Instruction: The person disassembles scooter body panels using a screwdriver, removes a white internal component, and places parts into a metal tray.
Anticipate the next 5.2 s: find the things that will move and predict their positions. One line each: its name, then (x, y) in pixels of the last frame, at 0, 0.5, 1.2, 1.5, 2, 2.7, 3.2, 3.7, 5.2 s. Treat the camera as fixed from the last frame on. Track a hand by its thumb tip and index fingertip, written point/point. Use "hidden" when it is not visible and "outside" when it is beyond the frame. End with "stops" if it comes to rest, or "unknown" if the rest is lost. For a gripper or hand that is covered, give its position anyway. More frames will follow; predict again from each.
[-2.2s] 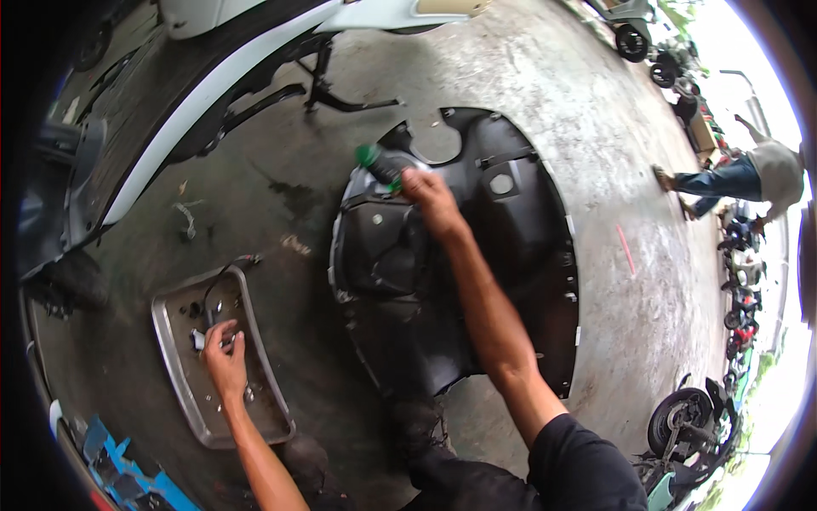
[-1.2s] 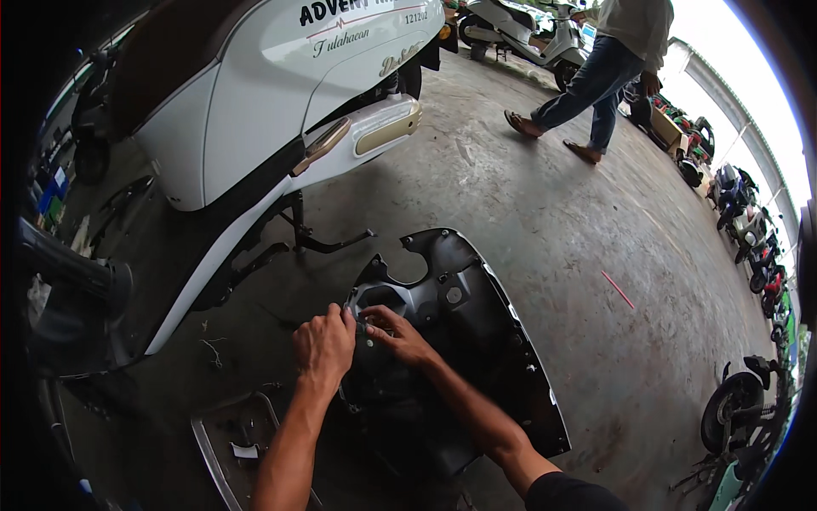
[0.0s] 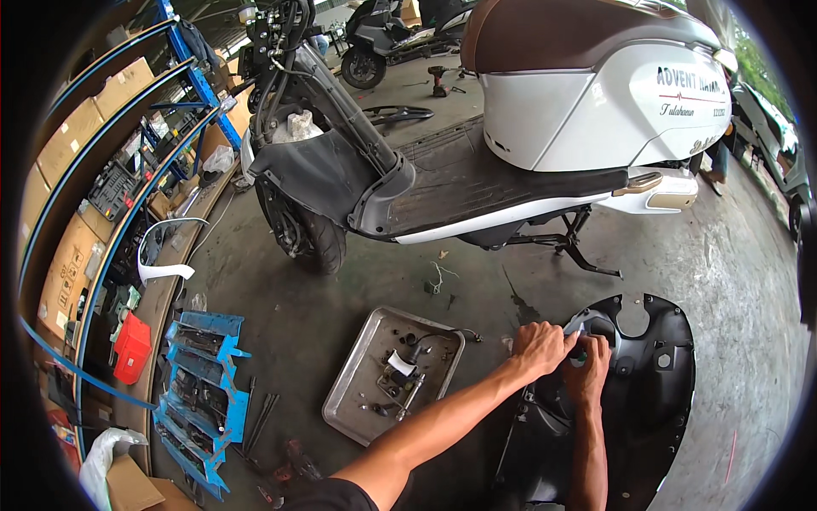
green and black screwdriver: (576, 347) (586, 347) (590, 342) (585, 346) (594, 340) (592, 338) (592, 333) (593, 333) (575, 345)
left hand: (577, 331)/(549, 347) (580, 341)/(569, 327) (593, 345)/(583, 326) (595, 331)/(562, 334) (590, 341)/(581, 318) (591, 342)/(583, 320) (602, 338)/(587, 321) (600, 341)/(586, 316) (584, 344)/(572, 326)
right hand: (568, 357)/(579, 341) (575, 359)/(586, 331) (585, 349)/(595, 326) (571, 358)/(591, 333) (588, 348)/(600, 325) (586, 348)/(600, 320) (588, 349)/(602, 323) (585, 349)/(600, 326) (578, 337)/(571, 354)

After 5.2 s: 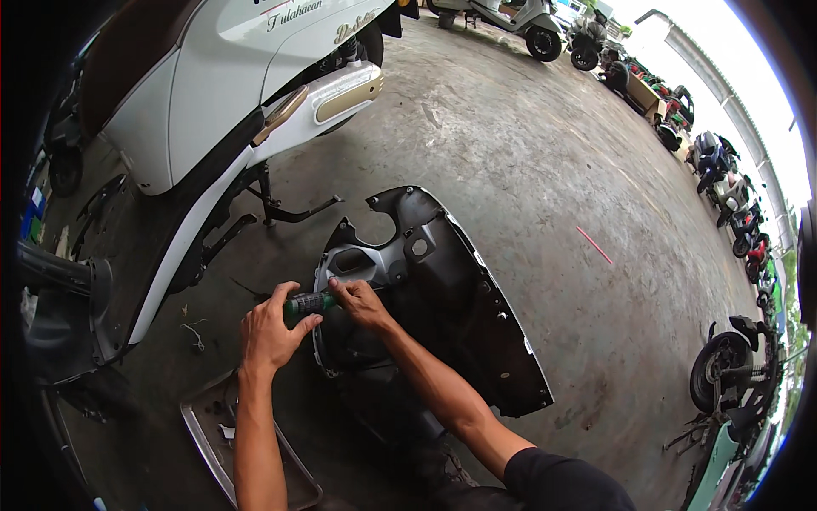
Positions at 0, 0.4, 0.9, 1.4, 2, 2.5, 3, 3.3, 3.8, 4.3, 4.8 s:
green and black screwdriver: (323, 301) (322, 302) (338, 310) (311, 395) (320, 409) (347, 439) (304, 411) (263, 345) (279, 350) (280, 338) (270, 341)
left hand: (314, 304)/(296, 295) (316, 306)/(294, 306) (319, 315)/(298, 326) (290, 413)/(272, 405) (303, 439)/(289, 432) (346, 475)/(330, 467) (263, 426)/(275, 422) (284, 360)/(278, 343) (312, 311)/(313, 303) (309, 311)/(313, 303) (297, 314)/(302, 306)
right hand: (326, 289)/(337, 304) (325, 292)/(331, 298) (394, 301)/(383, 288) (393, 285)/(388, 282) (395, 276)/(394, 271) (282, 379)/(272, 366) (298, 433)/(292, 411) (261, 369)/(249, 345) (278, 390)/(262, 362) (269, 386)/(257, 358) (252, 389)/(242, 360)

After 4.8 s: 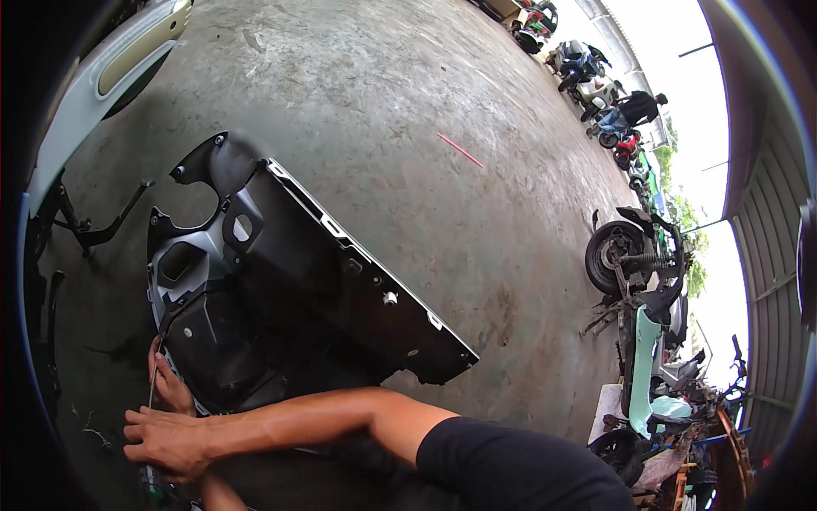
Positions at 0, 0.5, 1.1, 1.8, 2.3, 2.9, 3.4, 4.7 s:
green and black screwdriver: (151, 415) (150, 416) (124, 410) (124, 403) (124, 397) (125, 400) (116, 405) (117, 424)
left hand: (157, 354)/(158, 338) (155, 354)/(157, 340) (155, 346)/(155, 336) (170, 349)/(162, 334) (168, 351)/(160, 336) (165, 351)/(159, 339) (157, 357)/(152, 347) (117, 369)/(116, 360)
right hand: (174, 481)/(144, 457) (172, 479)/(143, 456) (123, 483)/(100, 463) (101, 466)/(101, 451) (92, 460)/(97, 440) (129, 431)/(111, 404) (113, 414)/(131, 408) (110, 418)/(132, 408)

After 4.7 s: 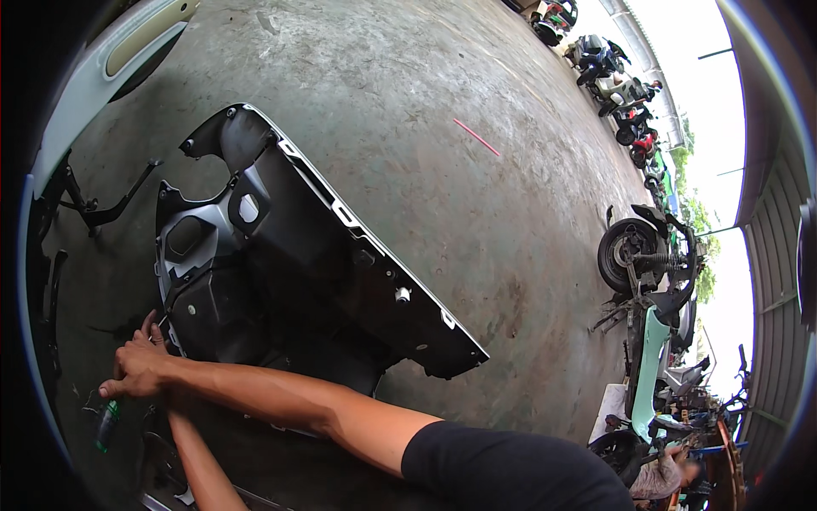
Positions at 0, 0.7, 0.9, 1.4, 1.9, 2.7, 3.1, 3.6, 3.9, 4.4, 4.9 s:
green and black screwdriver: (117, 399) (115, 382) (120, 381) (120, 379) (117, 380) (121, 379) (113, 370) (116, 368) (110, 369) (99, 380) (258, 409)
left hand: (122, 344)/(122, 335) (130, 335)/(132, 329) (132, 333)/(135, 328) (128, 335)/(134, 330) (124, 338)/(131, 334) (127, 335)/(136, 333) (125, 330)/(136, 329) (131, 327)/(144, 328) (135, 323)/(149, 327) (146, 331)/(160, 340) outside
right hand: (110, 393)/(134, 383) (106, 387)/(122, 385) (111, 395)/(110, 373) (110, 394)/(117, 377) (112, 388)/(129, 389) (108, 381)/(126, 378) (100, 364)/(119, 366) (118, 380)/(123, 367) (117, 376)/(120, 364) (124, 371)/(135, 359) (263, 329)/(253, 291)

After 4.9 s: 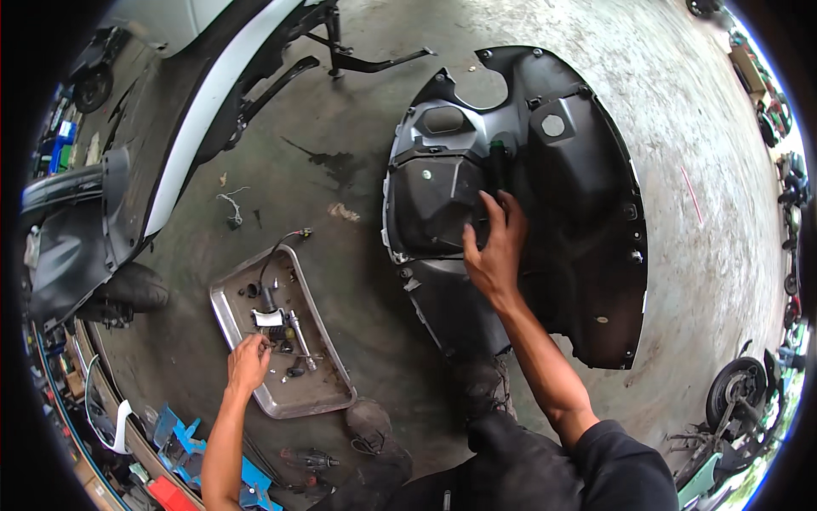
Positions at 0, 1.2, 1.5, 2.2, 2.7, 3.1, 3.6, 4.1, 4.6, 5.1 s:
green and black screwdriver: (502, 172) (502, 172) (502, 172) (502, 172) (502, 229) (522, 282) (525, 335) (491, 346) (481, 333) (466, 337)
left hand: (268, 351)/(265, 346) (368, 234)/(386, 236) (383, 217)/(410, 218) (423, 252)/(398, 230) (402, 258)/(396, 248) stops
right hand: (471, 228)/(487, 192) (442, 150)/(461, 133) (458, 147)/(473, 140) (450, 150)/(472, 144) (488, 191)/(499, 157) (520, 271)/(543, 247) (536, 353)/(558, 331) (509, 380)/(508, 342) (488, 357)/(490, 328) (481, 357)/(474, 328)

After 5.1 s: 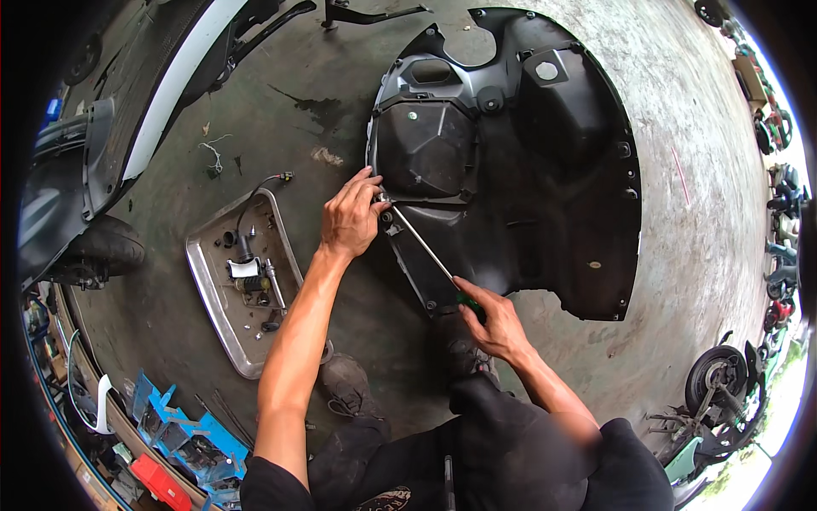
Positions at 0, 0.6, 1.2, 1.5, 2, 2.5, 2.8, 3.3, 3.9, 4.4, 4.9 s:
green and black screwdriver: (452, 278) (449, 280) (440, 257) (400, 259) (521, 283) (473, 252) stops
plastic storage compartment, white inside and black outside: (424, 148) (424, 147) (423, 146) (401, 145) (385, 142) (379, 226) (337, 205) (374, 236) (366, 254) (346, 293) (357, 296)
left hand: (383, 200)/(376, 192) (384, 201)/(376, 192) (385, 196)/(377, 185) (341, 147)/(334, 143) (239, 116)/(283, 118) (259, 244)/(297, 238) (290, 276)/(318, 272) (316, 294)/(299, 259) (323, 274)/(287, 240) (296, 242)/(278, 254) (326, 273)/(276, 189)
right hand: (465, 308)/(459, 277) (454, 298)/(453, 277) (448, 278)/(443, 256) (430, 270)/(429, 245) (521, 302)/(528, 276) (442, 253)/(429, 238) (470, 229)/(417, 233) (435, 260)/(442, 263) (430, 277)/(448, 284) (406, 306)/(423, 300) (415, 311)/(426, 302)

